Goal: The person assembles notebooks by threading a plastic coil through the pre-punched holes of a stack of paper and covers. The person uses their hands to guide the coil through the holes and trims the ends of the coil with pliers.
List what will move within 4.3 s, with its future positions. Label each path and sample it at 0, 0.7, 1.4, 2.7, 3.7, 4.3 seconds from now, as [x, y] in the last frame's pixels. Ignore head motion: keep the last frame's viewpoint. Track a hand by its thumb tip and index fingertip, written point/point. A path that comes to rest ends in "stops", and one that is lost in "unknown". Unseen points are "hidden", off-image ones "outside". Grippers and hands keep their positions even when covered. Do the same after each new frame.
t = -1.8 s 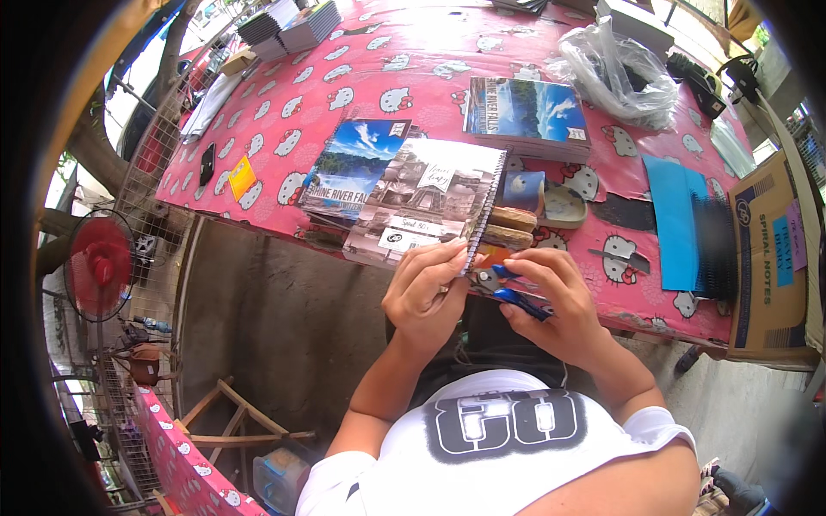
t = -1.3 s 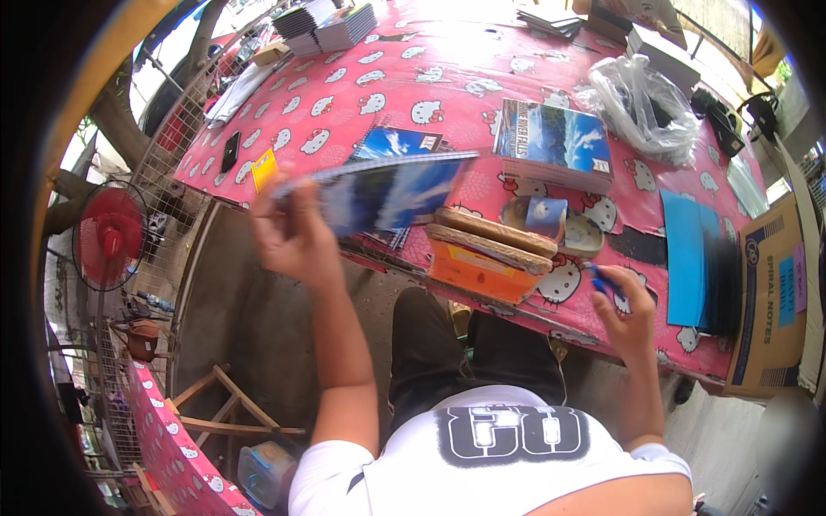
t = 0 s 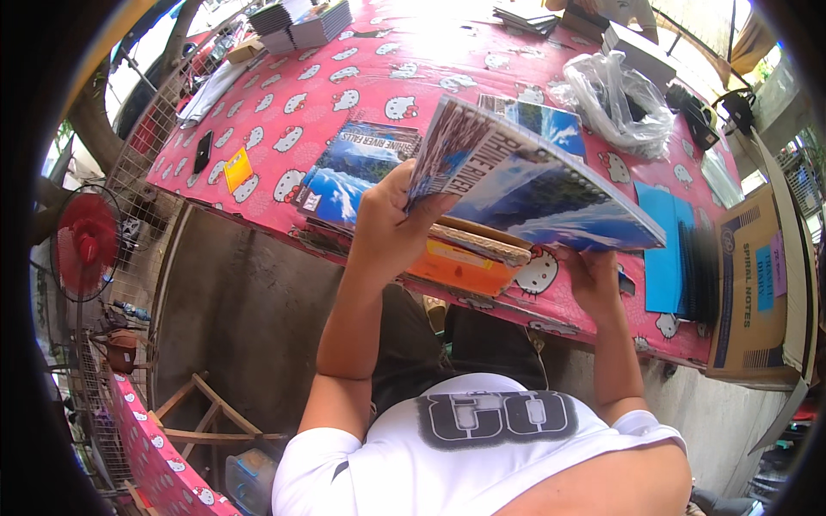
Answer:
waterfall-cover notebook: [529, 187] [480, 226] [491, 233] [484, 244] [484, 226] [474, 227]
black plastic spiral coil: hidden hidden hidden [570, 271] [573, 256] [562, 252]
left hand: [450, 195]/[447, 171] [438, 212]/[373, 157] [537, 249]/[539, 233] [521, 288]/[527, 275] [535, 253]/[541, 246] [532, 257]/[543, 250]
right hand: [557, 248]/[561, 230] [632, 219]/[656, 206] [676, 238]/[685, 240] [562, 284]/[557, 272] [559, 258]/[566, 237] [558, 256]/[560, 244]

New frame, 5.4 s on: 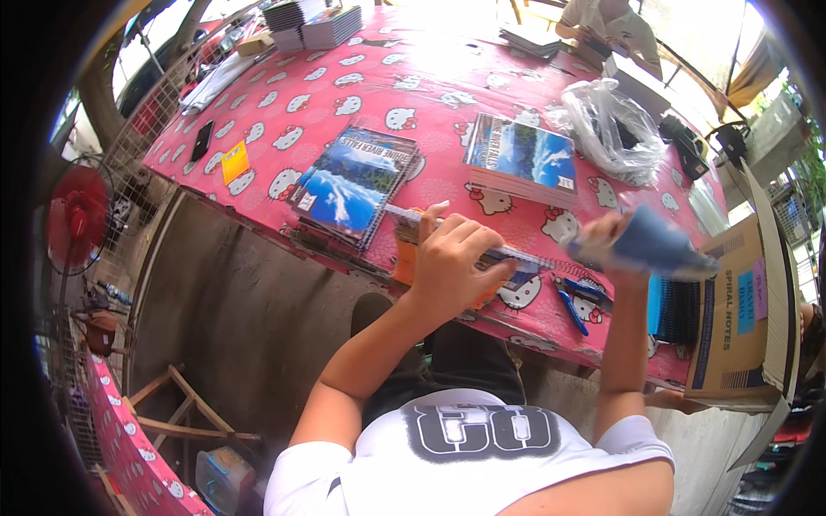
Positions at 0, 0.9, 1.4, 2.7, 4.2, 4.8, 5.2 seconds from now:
waterfall-cover notebook: [465, 248] [463, 242] [471, 243] [490, 236] [405, 156] [352, 172] [352, 172]
waterfall-cover notebook: [523, 154] [523, 154] [523, 154] [523, 154] [523, 154] [523, 151] [546, 165]
slipper with blue strap: [641, 248] [573, 211] [544, 206] [498, 197] [522, 231] stops
black plastic spiral coil: [558, 266] [527, 253] [520, 249] [480, 226] hidden [399, 182] [399, 182]
left hand: [510, 263]/[495, 248] [492, 249]/[464, 230] [466, 233]/[438, 208] [419, 212]/[414, 192] [320, 148]/[303, 175] [328, 158]/[304, 153] [424, 172]/[406, 146]
right hand: [576, 236]/[576, 212] [533, 234]/[532, 214] [504, 218]/[500, 187] [517, 230]/[526, 207] [562, 287]/[572, 265] [561, 166]/[579, 169] [588, 199]/[598, 198]

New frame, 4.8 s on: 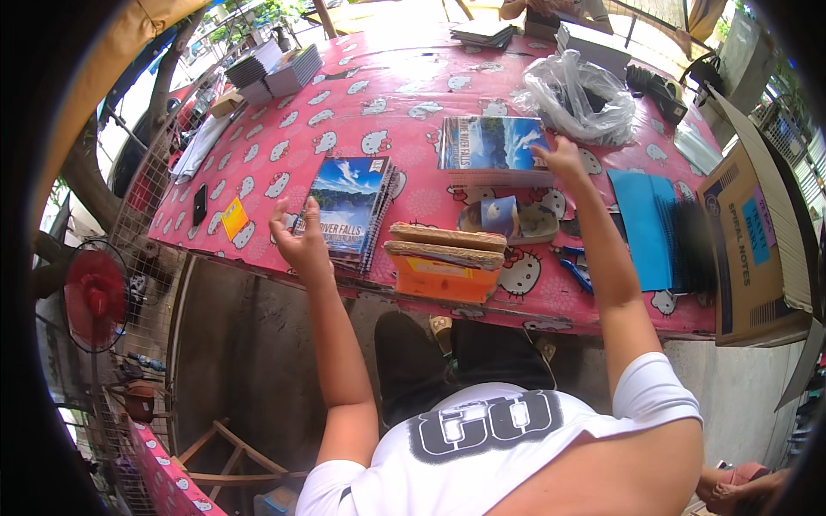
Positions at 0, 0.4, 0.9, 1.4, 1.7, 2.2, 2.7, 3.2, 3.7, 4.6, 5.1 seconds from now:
waterfall-cover notebook: [494, 143] [508, 151] [462, 219] [439, 243] [442, 241] [442, 238] [440, 241] [441, 261] [427, 252] [427, 241] [425, 241]
black plastic spiral coil: hidden hidden hidden hidden hidden hidden [568, 221] [534, 266] [536, 254] [543, 238] [539, 239]
left hand: [310, 200]/[288, 201] [391, 192]/[370, 172] [389, 221]/[380, 200] [412, 257]/[376, 220] [413, 235]/[371, 190] [499, 251]/[509, 208] [500, 244]/[502, 232] [491, 291]/[500, 273] [503, 275]/[501, 263] [501, 250]/[514, 239] [505, 249]/[506, 243]
right hand: [533, 147]/[554, 145] [559, 172]/[569, 168] [525, 253]/[523, 233] [497, 298]/[504, 242] [655, 215]/[670, 210] [672, 217]/[673, 214] [571, 233]/[564, 217] [538, 272]/[524, 261] [544, 263]/[533, 254] [538, 248]/[541, 230] [535, 244]/[537, 232]

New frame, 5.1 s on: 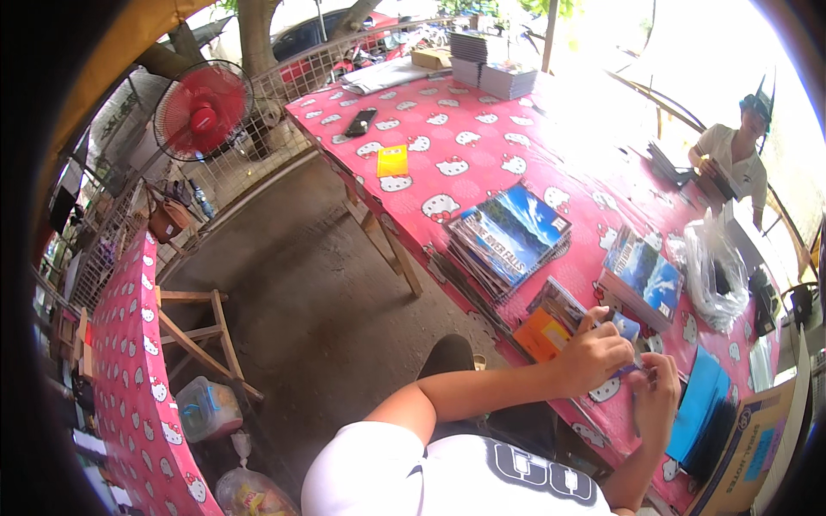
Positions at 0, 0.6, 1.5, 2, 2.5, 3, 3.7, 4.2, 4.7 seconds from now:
waterfall-cover notebook: [583, 317] [579, 318] [583, 332] [586, 325] [576, 325] [592, 335] [599, 328] [605, 333] [592, 296]
slipper with blue strap: [630, 332] [630, 332] [623, 326] [677, 365] [640, 326] [616, 300] [602, 273] [643, 336] [643, 336]
black plastic spiral coil: [647, 369] [643, 366] [651, 397] [658, 391] [635, 372] [621, 341] [608, 317] [616, 318] [624, 343]
left hand: [622, 361]/[628, 358] [621, 366]/[627, 361] [607, 365]/[614, 351] [616, 357]/[619, 329] [586, 326]/[587, 302] [585, 313]/[578, 287] [559, 287]/[562, 259] [576, 290]/[580, 275] [578, 374]/[603, 372]
right hand: [641, 371]/[649, 364] [635, 364]/[644, 359] [626, 363]/[638, 344] [643, 358]/[651, 334] [620, 343]/[626, 316] [612, 324]/[615, 297] [609, 289]/[607, 263] [629, 358]/[638, 347] [621, 416]/[645, 396]

